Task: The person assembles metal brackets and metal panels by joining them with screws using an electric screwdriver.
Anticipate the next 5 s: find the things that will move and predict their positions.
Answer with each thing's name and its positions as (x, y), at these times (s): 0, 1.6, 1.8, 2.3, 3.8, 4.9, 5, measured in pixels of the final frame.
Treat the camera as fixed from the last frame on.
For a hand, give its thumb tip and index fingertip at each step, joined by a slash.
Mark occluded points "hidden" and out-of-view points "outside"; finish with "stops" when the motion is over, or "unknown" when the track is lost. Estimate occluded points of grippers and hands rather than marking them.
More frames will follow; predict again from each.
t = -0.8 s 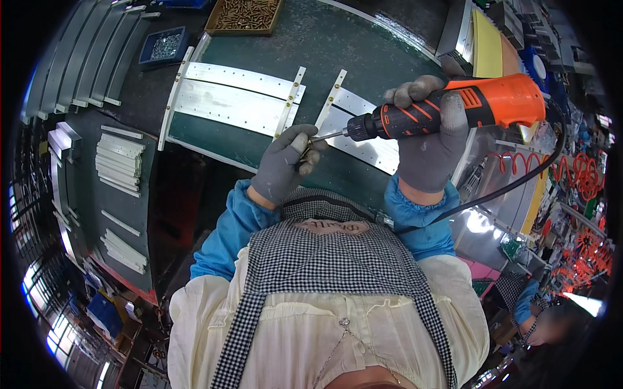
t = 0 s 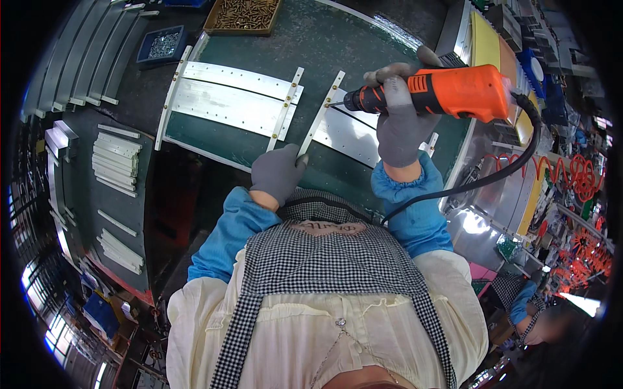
orange and black electric screwdriver: (433, 93) (471, 115) (457, 121) (436, 113) (436, 149) (405, 140) (383, 124)
metal panel assembly with two brackets: (352, 133) (364, 149) (364, 149) (364, 149) (357, 151) (337, 108) (407, 152)
handful of brass screws: hidden (294, 148) (299, 144) (306, 145) (308, 144) hidden hidden
left hand: (305, 158)/(295, 154) (292, 140)/(300, 132) (289, 130)/(306, 139) (307, 149)/(311, 137) (309, 147)/(304, 139) (308, 152)/(300, 138) (307, 153)/(300, 137)
right hand: (390, 81)/(424, 53) (436, 98)/(445, 43) (440, 110)/(445, 62) (442, 92)/(432, 72) (410, 129)/(432, 85) (332, 137)/(366, 78) (314, 140)/(339, 82)

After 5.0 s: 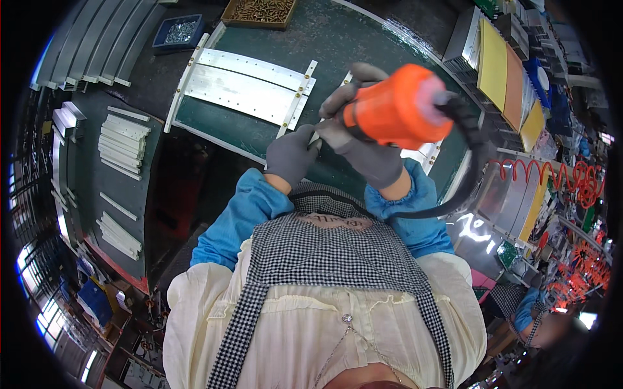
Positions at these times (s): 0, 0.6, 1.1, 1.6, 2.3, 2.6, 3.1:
orange and black electric screwdriver: (394, 109) (533, 168) (493, 215) (516, 238) (505, 218) stops
metal panel assembly with two brackets: (414, 151) (376, 135) (376, 135) (378, 137) (374, 136) (378, 137) (387, 144)
left hand: (316, 147)/(310, 131) (235, 36)/(242, 27) (339, 78)/(325, 58) (329, 107)/(323, 94) (323, 103)/(316, 93) (328, 106)/(324, 97) (339, 115)/(335, 103)
right hand: (327, 126)/(354, 73) (514, 167)/(518, 122) (471, 213)/(476, 198) (485, 214)/(504, 205) (443, 183)/(447, 171) (422, 172)/(425, 159) (429, 179)/(434, 164)

